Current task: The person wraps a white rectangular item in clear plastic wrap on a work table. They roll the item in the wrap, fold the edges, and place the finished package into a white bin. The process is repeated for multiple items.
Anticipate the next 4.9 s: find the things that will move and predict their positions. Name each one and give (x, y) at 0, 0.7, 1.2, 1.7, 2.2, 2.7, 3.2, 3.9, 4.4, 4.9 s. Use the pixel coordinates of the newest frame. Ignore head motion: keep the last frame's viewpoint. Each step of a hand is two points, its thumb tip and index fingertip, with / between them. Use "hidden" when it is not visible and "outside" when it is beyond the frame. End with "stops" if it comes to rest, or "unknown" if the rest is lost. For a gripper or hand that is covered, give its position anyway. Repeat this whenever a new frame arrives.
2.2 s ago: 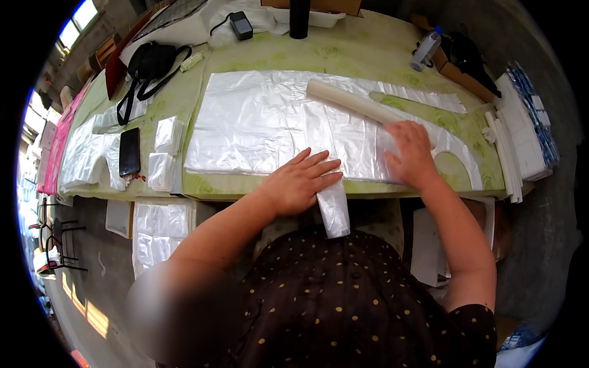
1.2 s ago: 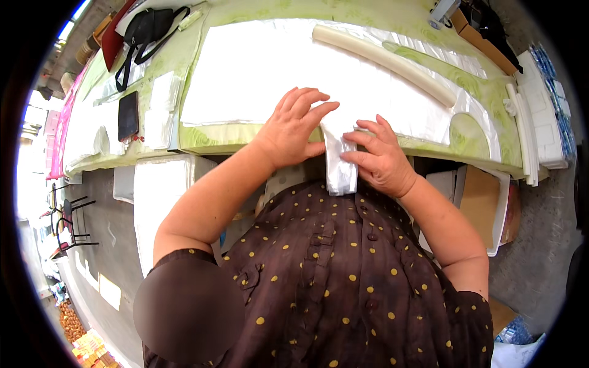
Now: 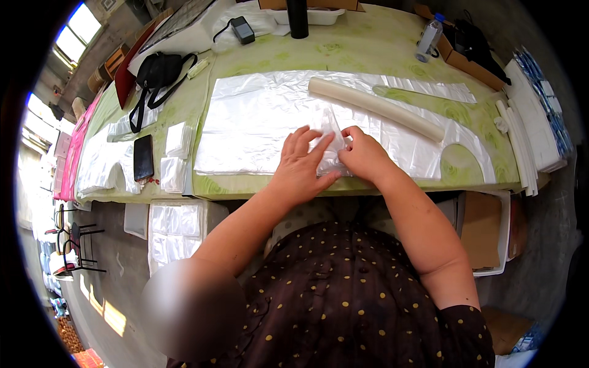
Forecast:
folded white plastic apron: (329, 145) (336, 175) (328, 148) (328, 150) (329, 150) (330, 212) (329, 204) (338, 211) (310, 197) (174, 166)
left hand: (335, 171)/(331, 133) (316, 189)/(334, 167) (319, 160)/(307, 128) (338, 172)/(335, 140) (327, 209)/(324, 192) (320, 194)/(332, 193) (300, 188)/(344, 186) (334, 204)/(339, 195) (295, 198)/(294, 194) (160, 166)/(162, 159)
right hand: (343, 152)/(346, 134) (367, 188)/(359, 167) (343, 156)/(349, 156) (346, 156)/(349, 149) (342, 157)/(337, 134) (339, 213)/(339, 193) (340, 204)/(344, 177) (349, 199)/(353, 176) (355, 200)/(357, 185) (348, 204)/(346, 193)

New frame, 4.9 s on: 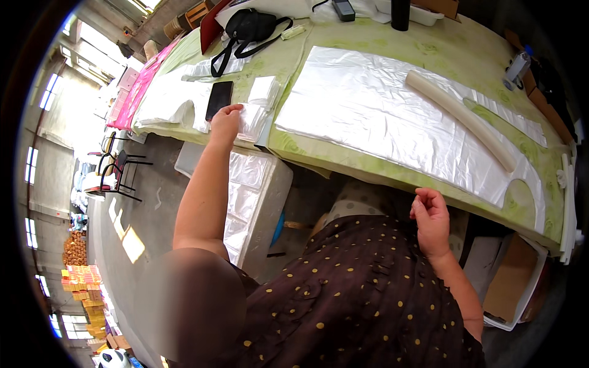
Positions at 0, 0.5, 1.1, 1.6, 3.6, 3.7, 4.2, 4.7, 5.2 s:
stack of folded white plastic packets: (251, 124) (252, 125) (261, 126) (259, 126) (230, 233) (230, 236) (230, 233) stops
left hand: (235, 112)/(239, 107) (249, 117)/(246, 121) (265, 121)/(245, 114) (265, 120)/(250, 114) (241, 238)/(225, 215) (239, 243)/(228, 223) (240, 237)/(243, 224) (236, 243)/(224, 222) (240, 240)/(227, 217)

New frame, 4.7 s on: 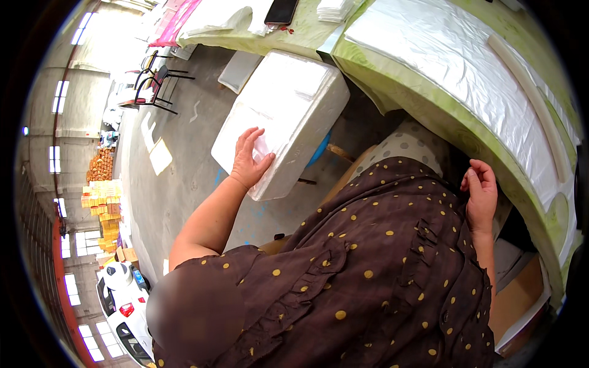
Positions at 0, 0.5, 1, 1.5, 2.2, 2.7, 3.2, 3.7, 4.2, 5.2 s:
stack of folded white plastic packets: (335, 9) (335, 9) (335, 9) (335, 9) (339, 10) (345, 10) (339, 10) (244, 127) (242, 137) hidden
left hand: (271, 155)/(263, 130) (276, 153)/(268, 125) (280, 146)/(266, 113) outside (346, 17)/(337, 17) (347, 16)/(327, 9) (338, 7)/(331, 7) (241, 119)/(247, 113) (259, 127)/(253, 114) (483, 102)/(490, 82)

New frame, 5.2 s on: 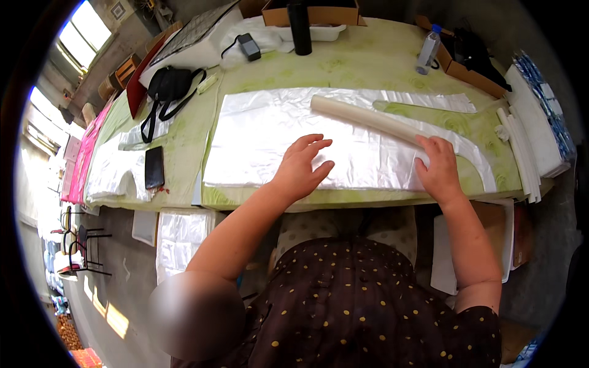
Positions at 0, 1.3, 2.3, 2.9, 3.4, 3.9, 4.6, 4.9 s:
cream-colored rolling tube: (370, 118) (368, 152) (361, 156) (361, 156) (361, 156) (361, 156) (356, 149) (355, 156)
white plastic apron sheet: (327, 138) (327, 138) (344, 153) (376, 147) (352, 130) (311, 147) (329, 140) (338, 145)
left hand: (328, 166)/(327, 144) (411, 181)/(412, 164) (411, 170)/(406, 169) (425, 148)/(417, 138) (360, 84)/(355, 77) (298, 121)/(298, 107) (342, 152)/(343, 127) (355, 144)/(354, 135)
right hand: (419, 162)/(419, 138) (375, 216)/(387, 190) (421, 196)/(425, 184) (436, 151)/(442, 126) (440, 150)/(449, 129) (440, 152)/(444, 135) (350, 195)/(346, 179) (367, 173)/(367, 161)

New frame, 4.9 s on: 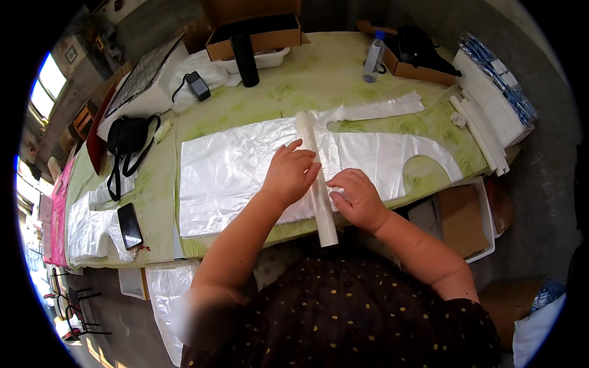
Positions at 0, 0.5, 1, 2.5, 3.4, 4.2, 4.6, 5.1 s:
cream-colored rolling tube: (318, 179) (300, 181) (299, 184) (243, 187) (202, 183) (327, 200) (332, 194) (374, 236)
white plastic apron sheet: (299, 170) (300, 169) (299, 170) (241, 178) (199, 174) (320, 190) (323, 186) (318, 182)
left hand: (316, 170)/(313, 161) (303, 193)/(305, 179) (303, 191)/(303, 180) (250, 210)/(246, 195) (197, 171)/(204, 172) (302, 163)/(286, 143) (285, 142)/(283, 146) (283, 140)/(281, 144)
right hand: (333, 197)/(330, 185) (312, 143)/(316, 126) (436, 126)/(450, 115) (337, 244)/(331, 241) (346, 238)/(340, 226) (353, 254)/(352, 216) (360, 253)/(361, 215) (412, 291)/(408, 268)

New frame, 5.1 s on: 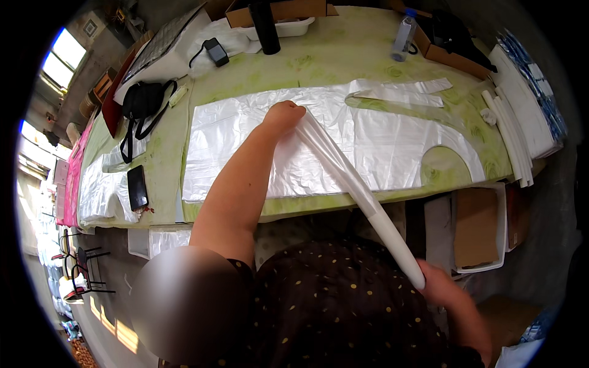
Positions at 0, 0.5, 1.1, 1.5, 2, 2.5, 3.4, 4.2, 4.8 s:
cream-colored rolling tube: (382, 225) (427, 239) (357, 140) (377, 119) stops
white plastic apron sheet: (333, 158) (342, 171) (335, 197) (336, 195) (328, 154) (323, 150) (326, 180) (321, 159) (321, 159)
left hand: (300, 111)/(298, 114) (333, 149)/(328, 115) (322, 211)/(348, 191) (329, 208)/(346, 188) (325, 185)/(296, 143) (323, 186)/(318, 147) (322, 213)/(327, 175) (308, 171)/(302, 147) (328, 201)/(330, 180)
right hand: (410, 291)/(411, 266) (432, 290)/(439, 273) (405, 168)/(409, 149) (372, 194)/(368, 168) (334, 160)/(336, 159) (331, 155)/(337, 153) (350, 189)/(337, 175) (335, 166)/(342, 168) (332, 165)/(328, 144)

